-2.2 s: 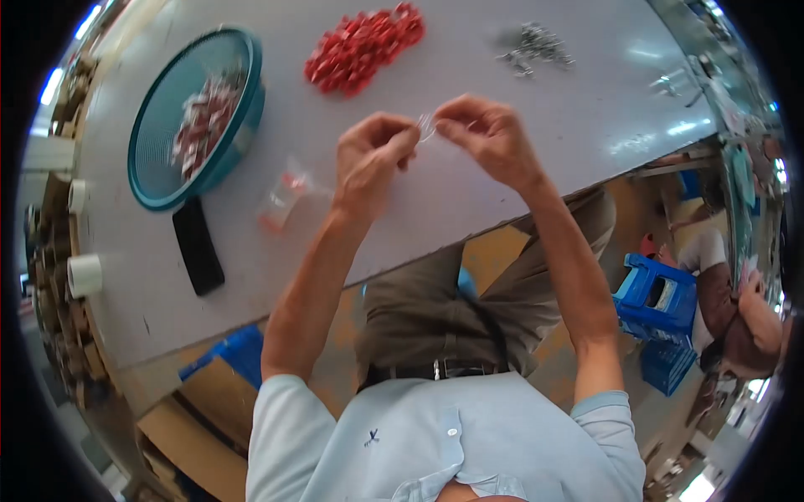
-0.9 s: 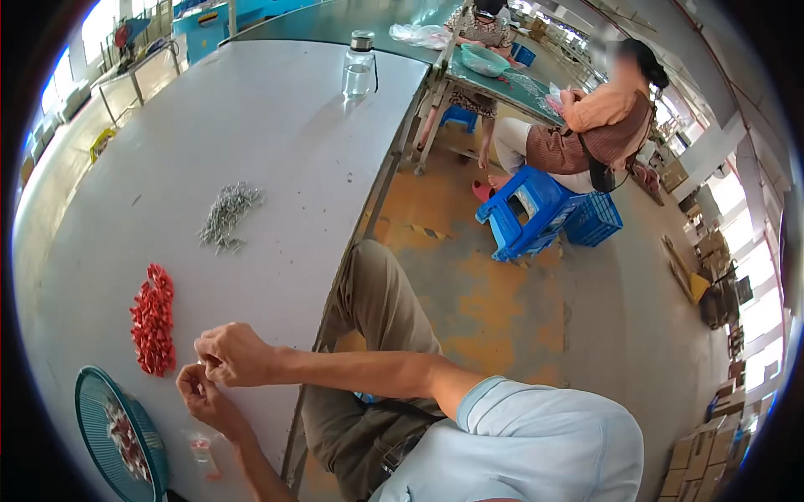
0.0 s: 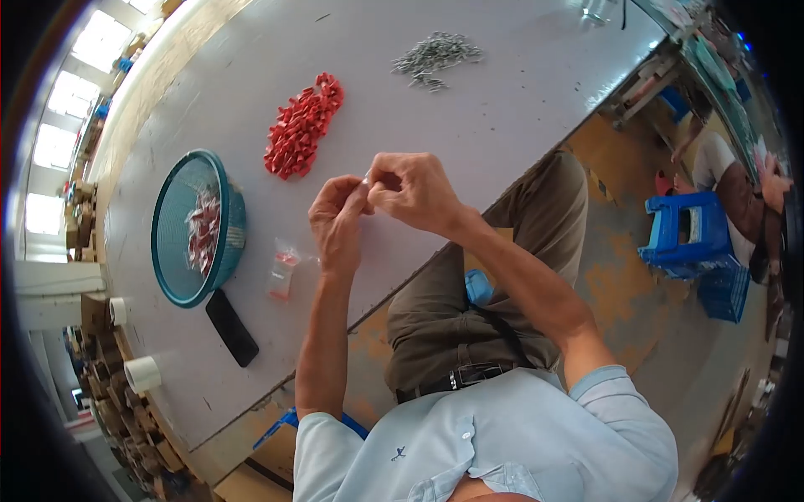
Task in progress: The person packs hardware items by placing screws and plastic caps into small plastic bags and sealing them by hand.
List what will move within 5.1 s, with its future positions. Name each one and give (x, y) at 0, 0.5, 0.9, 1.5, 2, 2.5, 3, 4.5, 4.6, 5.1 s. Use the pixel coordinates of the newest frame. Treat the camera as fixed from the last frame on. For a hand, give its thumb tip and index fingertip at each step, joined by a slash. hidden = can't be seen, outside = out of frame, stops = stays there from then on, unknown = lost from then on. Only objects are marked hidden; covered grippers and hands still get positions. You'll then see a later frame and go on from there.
small clear zip bag: (366, 179) (395, 148) (380, 139) (378, 139) (370, 135) (356, 139) (361, 138) (377, 148) (378, 149) (378, 155)
pinch of silver screws: hidden hidden hidden hidden hidden (399, 109) (377, 154) (376, 147) hidden hidden
left hand: (363, 185)/(364, 180) (384, 156)/(385, 152) (371, 152)/(369, 148) (369, 151)/(367, 150) (362, 154)/(359, 150) (356, 150)/(351, 147) (362, 150)/(356, 148) (371, 152)/(375, 151) stops
right hand: (380, 189)/(378, 184) (404, 162)/(400, 154) (439, 88)/(438, 77) (438, 83)/(444, 82) (441, 84)/(436, 84) (400, 112)/(404, 117) (382, 155)/(385, 161) (380, 149)/(381, 135) (381, 147)/(382, 137) (376, 152)/(380, 150)

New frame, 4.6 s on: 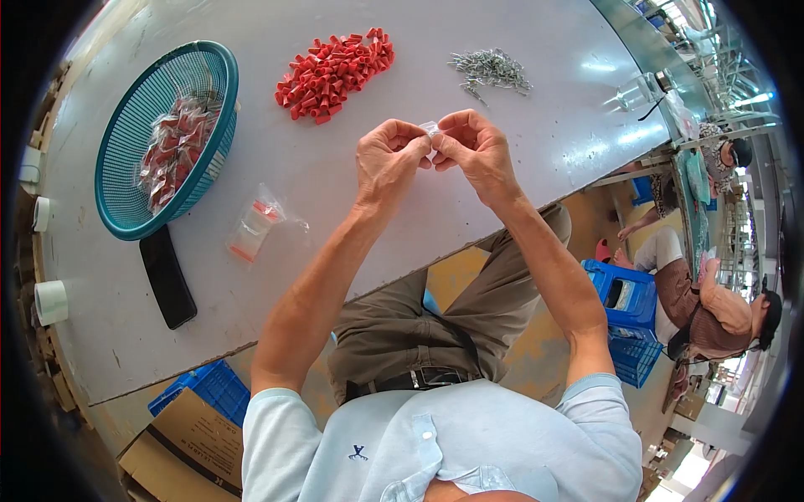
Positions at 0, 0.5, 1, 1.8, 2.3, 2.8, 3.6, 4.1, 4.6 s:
small clear zip bag: (430, 136) (430, 141) (370, 158) (359, 139) (375, 140) (388, 149) (401, 164) (397, 156) (404, 177)
red plastic cap: hidden hidden hidden hidden (406, 156) (395, 155) hidden hidden (412, 173)
left hand: (426, 137)/(426, 136) (424, 141)/(424, 140) (353, 165)/(354, 156) (344, 147)/(344, 139) (363, 144)/(361, 139) (381, 152)/(380, 147) (386, 163)/(388, 162) (389, 162)/(388, 156) (399, 176)/(402, 170)
right hand: (436, 135)/(438, 125) (433, 139)/(436, 138) (368, 118)/(367, 109) (336, 138)/(338, 127) (411, 146)/(405, 144) (402, 142)/(396, 135) (415, 169)/(415, 167) (403, 166)/(401, 166) (324, 124)/(343, 114)

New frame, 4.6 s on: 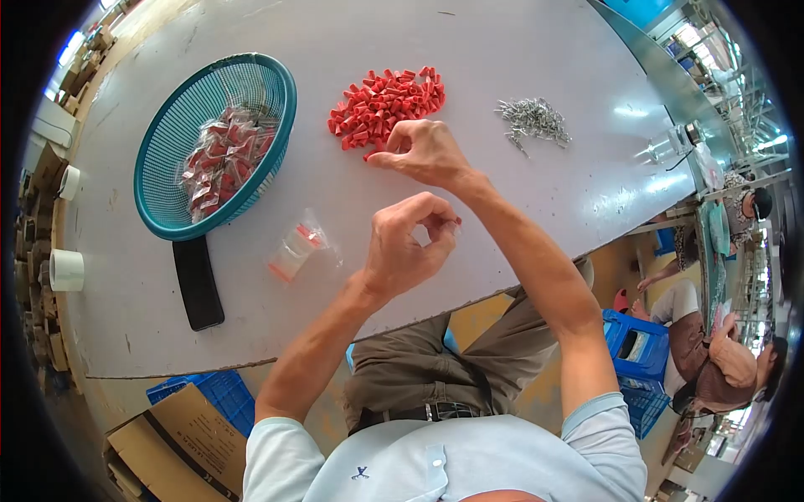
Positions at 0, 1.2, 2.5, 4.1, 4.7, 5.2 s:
small clear zip bag: (450, 225) (446, 205) (455, 224) (457, 231) (468, 225) (458, 220)
red plastic cap: (368, 158) (455, 210) hidden hidden hidden hidden
left hand: (444, 223)/(449, 218) (436, 202)/(433, 200) (440, 207)/(439, 212) (447, 224)/(449, 224) (455, 218)/(448, 220) (449, 211)/(447, 208)
right hand: (376, 160)/(394, 152) (465, 216)/(461, 208) (468, 220)/(467, 213) unknown

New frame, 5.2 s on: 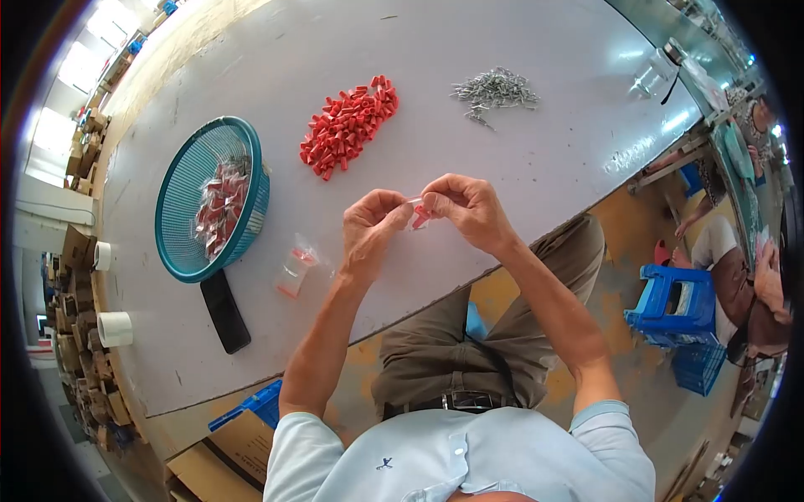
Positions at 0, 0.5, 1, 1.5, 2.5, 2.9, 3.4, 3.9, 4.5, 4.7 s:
small clear zip bag: (420, 212) (416, 217) (419, 221) (318, 221) hidden hidden hidden hidden hidden hidden
small clear zip bag: hidden hidden hidden hidden (311, 251) (326, 237) (398, 183) (407, 170) (416, 167) (415, 167)
left hand: (408, 206)/(408, 204) (406, 211)/(408, 208) (406, 216)/(407, 209) (305, 217)/(307, 217) (307, 290)/(298, 271) (309, 287)/(305, 267) (373, 205)/(381, 199) (400, 180)/(403, 184) (409, 181)/(404, 183) (414, 183)/(409, 183)
right hand: (426, 198)/(422, 196) (423, 211)/(422, 209) (433, 208)/(431, 207) (430, 220)/(426, 213) (308, 242)/(316, 237) (327, 221)/(331, 222) (429, 173)/(428, 180) (469, 164)/(469, 162) (418, 171)/(418, 174) (425, 171)/(419, 174)

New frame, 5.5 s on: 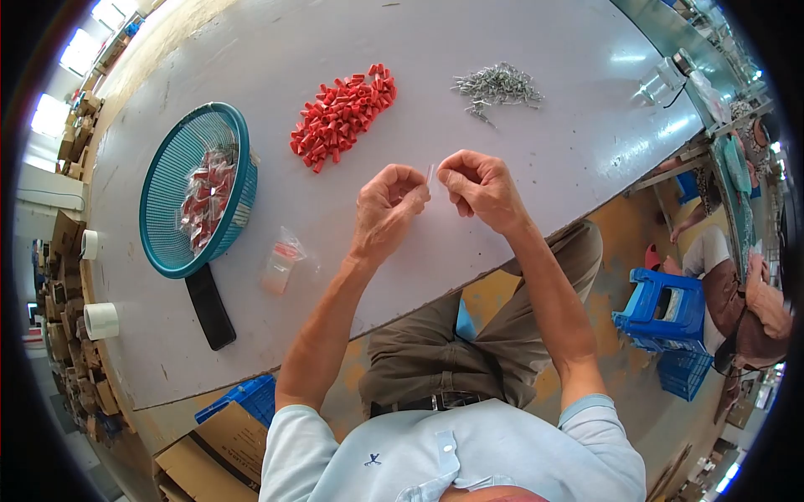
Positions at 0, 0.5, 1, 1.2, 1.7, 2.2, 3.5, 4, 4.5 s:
small clear zip bag: (430, 176) (418, 172) (431, 190) (433, 178) (445, 171) (427, 175) (440, 196) (440, 199) (441, 190)
right hand: (442, 174)/(440, 179) (437, 181)/(439, 180) (447, 190)/(440, 188) (452, 194)/(451, 192) (457, 181)/(449, 184) (441, 186)/(434, 186) (449, 191)/(441, 189) (448, 198)/(445, 194) (456, 194)/(456, 192)

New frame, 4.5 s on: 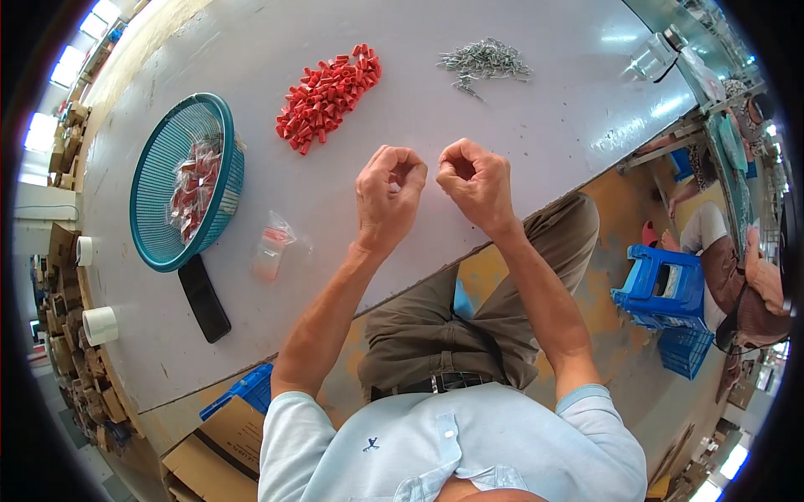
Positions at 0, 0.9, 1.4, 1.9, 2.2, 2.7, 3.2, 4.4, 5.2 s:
small clear zip bag: (430, 163) (433, 174) (424, 158) (437, 176) (436, 174) (436, 165) (439, 178) (429, 162) (430, 162)
left hand: (420, 168)/(417, 162) (426, 177)/(427, 174) (420, 168)/(421, 163) (429, 179)/(430, 174) (430, 181)/(429, 177) (423, 171)/(423, 171) (432, 178)/(434, 175) (422, 167)/(418, 167) (415, 163)/(418, 164)

